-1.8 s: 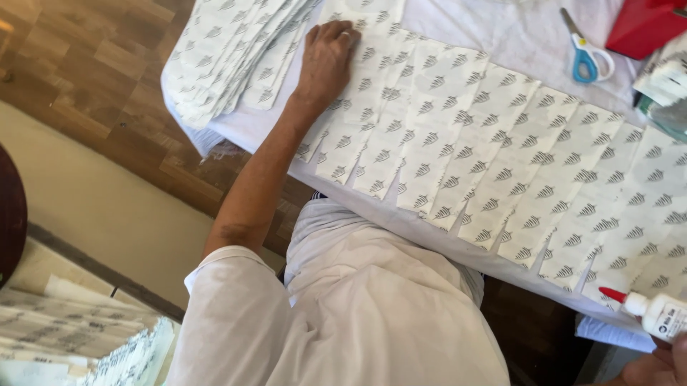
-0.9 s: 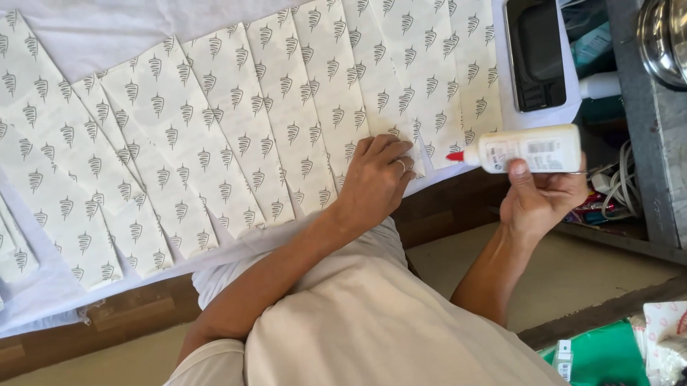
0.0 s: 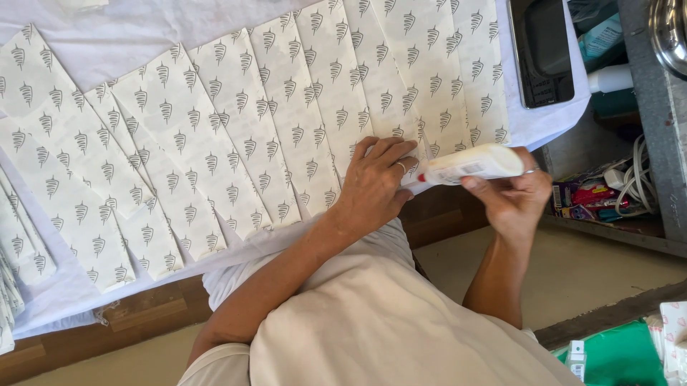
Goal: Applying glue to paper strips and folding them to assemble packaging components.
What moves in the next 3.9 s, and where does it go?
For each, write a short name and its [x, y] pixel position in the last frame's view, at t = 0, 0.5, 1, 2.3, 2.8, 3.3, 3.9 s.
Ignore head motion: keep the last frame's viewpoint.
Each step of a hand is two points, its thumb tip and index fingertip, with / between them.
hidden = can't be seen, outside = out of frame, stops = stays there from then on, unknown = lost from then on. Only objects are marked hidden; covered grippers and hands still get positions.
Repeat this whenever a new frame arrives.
white glue bottle with red tip: [472, 166] [496, 160] [471, 165] [403, 179] [423, 173] [449, 164] [491, 153]
left hand: [408, 189]/[413, 161] [413, 180]/[414, 160] [386, 172]/[412, 161] [363, 211]/[359, 181] [357, 189]/[360, 180] [332, 188]/[358, 178] [293, 151]/[292, 140]
right hand: [468, 179]/[490, 161] [491, 173]/[510, 158] [463, 178]/[484, 160] [400, 193]/[417, 173] [419, 187]/[437, 167] [445, 175]/[465, 149] [483, 164]/[511, 136]

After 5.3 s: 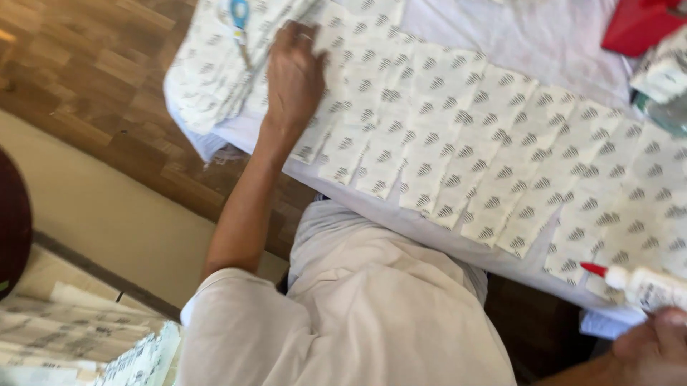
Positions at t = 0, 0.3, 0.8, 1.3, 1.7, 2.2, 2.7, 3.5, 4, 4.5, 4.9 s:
white glue bottle with red tip: [655, 292] [647, 291] [587, 265] [520, 251] [553, 264] [526, 254] [523, 238] [490, 229] [508, 235] [475, 226] [510, 230]
left hand: [323, 54]/[314, 25] [457, 188]/[460, 181] [480, 227]/[471, 223] [464, 246]/[484, 222] [473, 240]/[484, 222] [469, 220]/[483, 221] [434, 207]/[439, 204] [423, 225]/[438, 204] [431, 220]/[438, 203] [429, 207]/[439, 205] [406, 176]/[407, 177]
right hand: [676, 319]/[645, 330] [633, 292]/[646, 327] [576, 270]/[614, 266] [513, 259]/[536, 255] [547, 272]/[574, 271] [518, 261]/[544, 256] [517, 247]/[544, 239] [483, 239]/[506, 227] [501, 245]/[525, 237] [467, 235]/[488, 227] [500, 239]/[529, 227]

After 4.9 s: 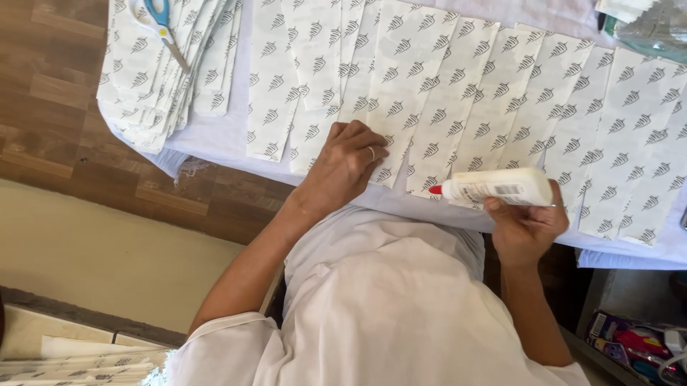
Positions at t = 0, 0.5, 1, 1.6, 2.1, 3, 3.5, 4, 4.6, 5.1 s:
white glue bottle with red tip: [498, 189] [447, 174] [457, 172] [425, 173] [439, 175] [408, 164] [396, 161] [380, 161] [396, 156] [380, 145]
left hand: [382, 155]/[384, 155] [377, 193]/[381, 167] [383, 177]/[388, 167] [375, 192]/[386, 167] [380, 175]/[388, 167] [339, 181]/[340, 167] [337, 188]/[339, 165] [335, 168]/[339, 167] [295, 156]/[295, 155] [299, 170]/[299, 149]
right hand: [490, 199]/[518, 181] [441, 186]/[463, 167] [452, 183]/[475, 164] [422, 188]/[440, 172] [435, 186]/[454, 171] [405, 177]/[421, 161] [395, 178]/[410, 160] [379, 176]/[395, 159] [391, 171]/[409, 151] [377, 161]/[393, 140]

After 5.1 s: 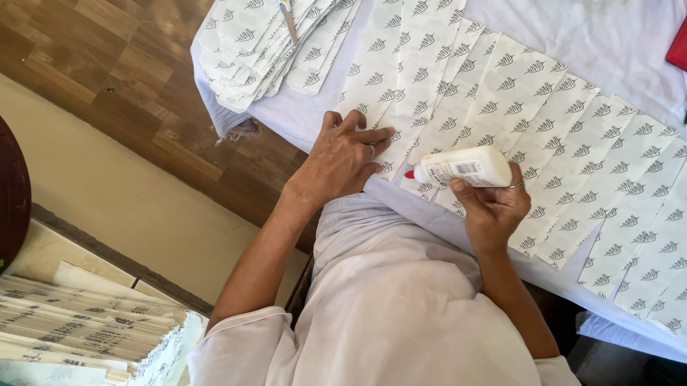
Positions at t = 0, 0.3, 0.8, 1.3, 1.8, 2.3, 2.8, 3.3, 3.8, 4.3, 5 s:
white glue bottle with red tip: [464, 168] [466, 161] [436, 158] [436, 158] [415, 150] [417, 153] [456, 154] [439, 150] [427, 143] [416, 126] [339, 105]
left hand: [377, 169]/[384, 149] [379, 158]/[389, 139] [365, 172]/[375, 149] [368, 170]/[374, 148] [371, 155]/[375, 149] [362, 146]/[375, 149] [339, 127]/[352, 128] [370, 148]/[373, 147] [367, 145]/[373, 146] [323, 123]/[322, 120] [306, 149]/[319, 119]
right hand: [456, 182]/[478, 167] [459, 175]/[482, 160] [427, 174]/[447, 161] [431, 175]/[451, 159] [408, 164]/[427, 151] [409, 168]/[427, 154] [450, 169]/[472, 150] [436, 167]/[456, 152] [420, 160]/[440, 144] [410, 143]/[428, 124] [338, 119]/[352, 102]

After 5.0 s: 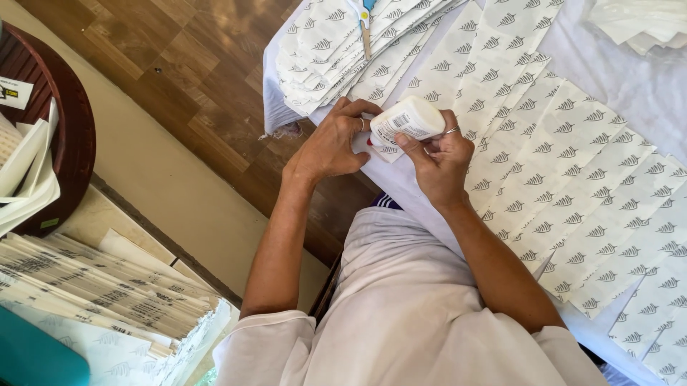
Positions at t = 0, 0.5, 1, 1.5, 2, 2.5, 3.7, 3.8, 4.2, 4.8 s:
white glue bottle with red tip: [406, 123] [441, 140] [432, 145] [432, 139] [587, 166] [525, 135] [513, 131] [523, 140] [494, 117] [500, 114]
white leaf-print paper strip: [505, 48] [505, 48] [505, 48] [505, 48] [505, 48] [544, 59] [532, 58] [532, 59] [549, 65] [559, 64]
left hand: [364, 160]/[382, 133] [374, 150]/[386, 127] [366, 145]/[384, 127] [362, 134]/[386, 131] [464, 126]/[468, 104] [447, 145]/[468, 111] [438, 135]/[466, 108] [439, 136]/[465, 108] [434, 125]/[459, 116] [431, 119]/[464, 118]
right hand: [402, 136]/[419, 122] [433, 154]/[453, 140] [427, 161]/[447, 147] [423, 155]/[443, 137] [576, 172]/[607, 163] [511, 149]/[538, 136] [498, 144]/[527, 129] [506, 151]/[534, 139] [484, 133]/[507, 119] [486, 129]/[513, 114]

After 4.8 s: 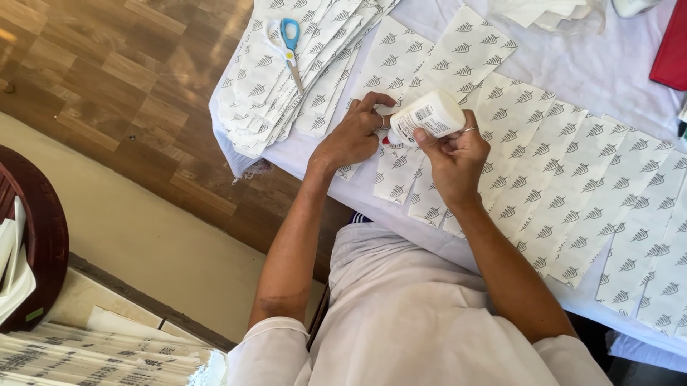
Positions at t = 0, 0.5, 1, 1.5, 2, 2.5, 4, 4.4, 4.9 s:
white glue bottle with red tip: [426, 118] [422, 120] [418, 113] [420, 117] [546, 112] [607, 60] [669, 89] stops
white leaf-print paper strip: [455, 66] [454, 66] [456, 65] [453, 65] [447, 77] [475, 78] [537, 110] stops
left hand: [370, 135]/[400, 127] [370, 144]/[395, 126] [365, 144]/[384, 134] [364, 144]/[392, 128] [364, 142]/[401, 114] [445, 149]/[505, 125] outside outside outside
right hand: [417, 134]/[436, 115] [416, 136]/[434, 116] [412, 129]/[431, 112] [412, 132]/[432, 116] [539, 118]/[555, 107] [624, 54]/[625, 37] outside outside outside

